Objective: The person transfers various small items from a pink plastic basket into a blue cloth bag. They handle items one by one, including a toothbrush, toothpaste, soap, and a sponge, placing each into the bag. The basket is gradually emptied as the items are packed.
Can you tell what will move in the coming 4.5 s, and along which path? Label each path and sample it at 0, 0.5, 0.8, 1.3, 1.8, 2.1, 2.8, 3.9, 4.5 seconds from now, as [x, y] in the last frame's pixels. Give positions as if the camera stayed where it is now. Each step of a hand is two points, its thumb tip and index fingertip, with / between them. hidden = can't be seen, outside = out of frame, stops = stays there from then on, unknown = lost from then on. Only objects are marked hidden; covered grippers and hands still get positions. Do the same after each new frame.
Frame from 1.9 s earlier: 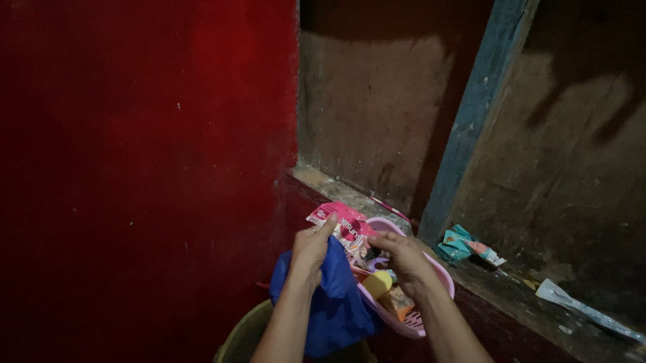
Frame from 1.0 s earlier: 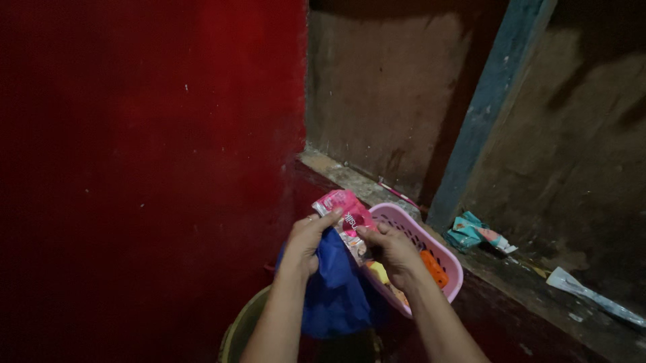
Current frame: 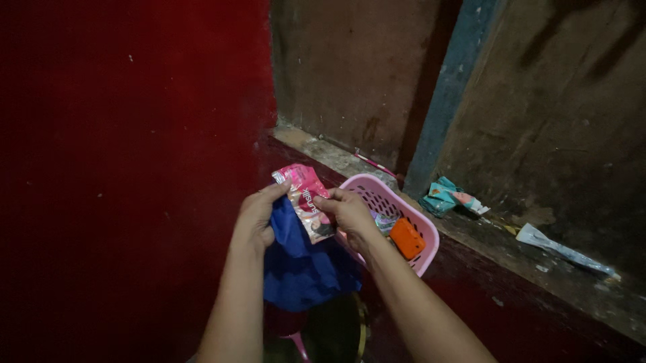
blue cloth bag: [303, 264] [289, 256] [284, 250] [270, 236] [278, 251] [275, 249] [245, 272] [310, 261] [330, 269]
pink shampoo sachet: [307, 200] [305, 188] [323, 199] [288, 250] hidden hidden hidden hidden hidden
purple Palmolive sachet: [382, 221] [382, 221] [382, 221] [382, 221] [382, 221] [382, 221] [366, 206] [362, 177] [366, 179]
left hand: [287, 183]/[291, 184] [276, 184]/[278, 173] [274, 194]/[281, 166] [239, 186]/[260, 147] [208, 217]/[179, 205] [210, 212]/[210, 223] [236, 199]/[245, 211] [317, 183]/[315, 181] [343, 186]/[342, 190]
right hand: [316, 198]/[316, 198] [308, 192]/[306, 184] [322, 202]/[325, 194] [286, 269]/[299, 241] [317, 253]/[322, 234] [306, 245]/[323, 227] [350, 223]/[346, 221] [382, 176]/[379, 182] [388, 182]/[380, 177]

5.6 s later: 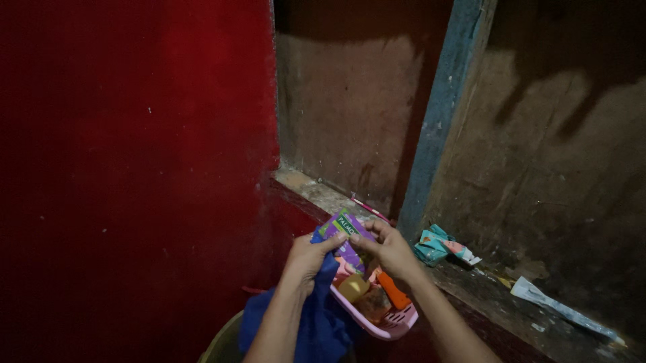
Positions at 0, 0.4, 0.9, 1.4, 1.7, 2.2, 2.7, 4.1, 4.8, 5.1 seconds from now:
blue cloth bag: [318, 323] [322, 327] [327, 328] [323, 330] [324, 334] [317, 339] [306, 334] [323, 344] [313, 348] [321, 350]
purple Palmolive sachet: [347, 239] [349, 249] [350, 250] [354, 247] [356, 250] [343, 246] [328, 244] [332, 259] [361, 280] [361, 286]
left hand: [343, 235]/[345, 236] [351, 243]/[349, 244] [348, 239]/[349, 242] [352, 240]/[353, 239] [356, 251]/[356, 248] [341, 246]/[342, 244] [333, 251]/[332, 246] [324, 247]/[326, 247] [338, 280]/[338, 276] [335, 275]/[337, 276]
right hand: [355, 238]/[353, 236] [354, 228]/[354, 230] [355, 233]/[352, 236] [365, 247]/[362, 249] [366, 253]/[359, 249] [351, 255]/[350, 254] [345, 253]/[342, 252] [353, 276]/[355, 282] [365, 282]/[364, 281] [367, 290]/[365, 290]

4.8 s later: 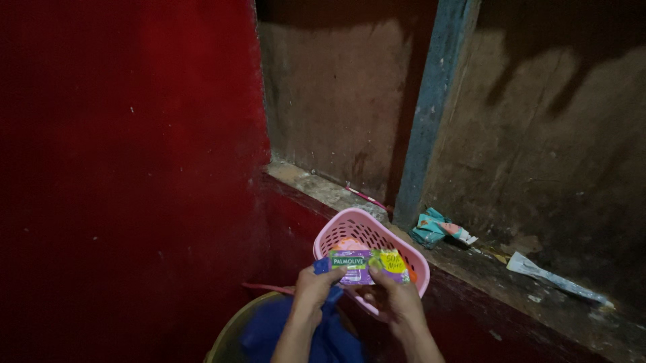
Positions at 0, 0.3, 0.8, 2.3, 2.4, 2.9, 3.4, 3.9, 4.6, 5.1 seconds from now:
blue cloth bag: [325, 335] [333, 337] [328, 326] [315, 317] [317, 316] [328, 318] [325, 316] [320, 312] [330, 312] [332, 317]
pink and white toothbrush: hidden hidden hidden hidden hidden hidden [339, 263] [331, 263] [364, 249] [389, 238]
left hand: [344, 268]/[344, 265] [341, 263]/[343, 264] [319, 245]/[328, 250] [301, 214]/[322, 211] [301, 215]/[321, 211] [301, 217]/[315, 210] [301, 220]/[313, 214] [296, 224]/[308, 218] [313, 219]/[325, 215] [317, 220]/[331, 216]
right hand: [372, 268]/[369, 267] [373, 276]/[371, 275] [373, 283]/[370, 284] [327, 302]/[327, 287] [333, 294]/[332, 283] [376, 274]/[374, 268] [352, 269]/[348, 263] [337, 264]/[338, 263] [378, 223]/[375, 225] [415, 217]/[412, 214]

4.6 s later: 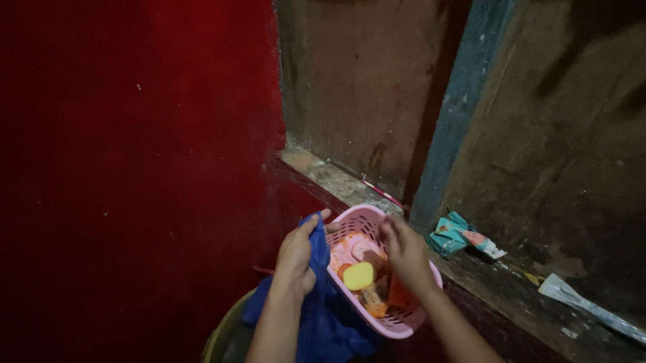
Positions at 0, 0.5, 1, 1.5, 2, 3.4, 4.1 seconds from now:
blue cloth bag: [323, 321] [324, 326] [323, 330] [318, 337] [313, 334] [292, 321] [298, 325]
pink and white toothbrush: [371, 252] [399, 243] [392, 270] [389, 267] [387, 249] hidden hidden
left hand: [314, 217]/[329, 213] [318, 219]/[334, 215] [318, 221]/[335, 218] [315, 223]/[330, 222] [311, 212]/[326, 211] [295, 198]/[314, 195] [297, 201]/[314, 198]
right hand: [387, 227]/[383, 228] [430, 223]/[428, 219] [411, 247]/[403, 244] [378, 267]/[376, 274] [389, 244]/[379, 245] [297, 337]/[296, 333] [308, 312]/[299, 303]

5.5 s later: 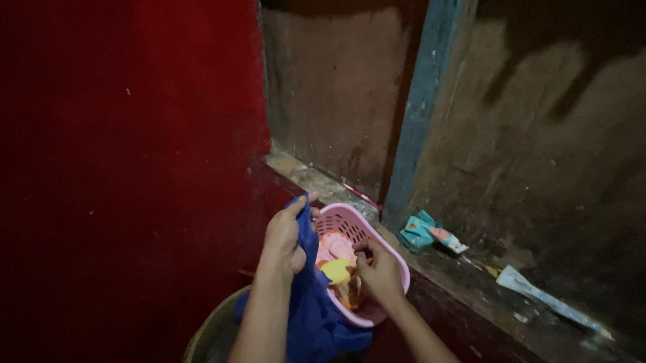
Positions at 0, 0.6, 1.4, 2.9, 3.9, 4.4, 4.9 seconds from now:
blue cloth bag: [311, 313] [285, 265] [266, 230] [281, 240] [263, 245] [267, 259] [279, 306]
pink and white toothbrush: [361, 196] [361, 196] [349, 194] [339, 176] hidden hidden hidden
left hand: [302, 199]/[316, 195] [276, 159]/[290, 155] [265, 146]/[278, 145] [284, 151]/[297, 150] [266, 143]/[283, 139] [268, 145]/[287, 142] [271, 169]/[291, 163]
right hand: [360, 253]/[357, 247] [356, 204]/[348, 198] [358, 208]/[365, 206] [329, 193]/[320, 197] [268, 269]/[266, 268] [279, 295]/[271, 287] [288, 310]/[283, 297]

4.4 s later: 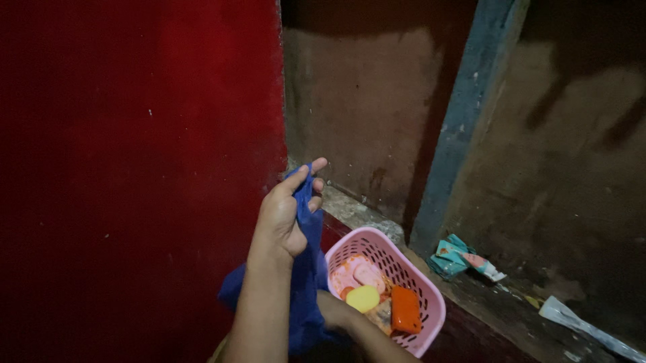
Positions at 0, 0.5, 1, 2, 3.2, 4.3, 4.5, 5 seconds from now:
blue cloth bag: [305, 287] [322, 340] [278, 337] [251, 307] [325, 291] [316, 302] [315, 303] [297, 297]
teal toothpaste sachet: [461, 258] [461, 258] [461, 258] [461, 258] [461, 258] [454, 261] [447, 259] [442, 260]
left hand: [305, 168]/[322, 164] [311, 194]/[330, 187] [225, 231]/[250, 220] [193, 251]/[202, 259] [269, 197]/[290, 201] [278, 193]/[299, 202] [273, 191]/[293, 200] [249, 191]/[269, 199]
right hand: [304, 319]/[296, 309] [317, 336]/[310, 321] [314, 343]/[330, 290] [305, 308]/[325, 264] [419, 247]/[413, 239] [475, 283]/[463, 256] [463, 281]/[453, 253] [457, 276]/[452, 258]

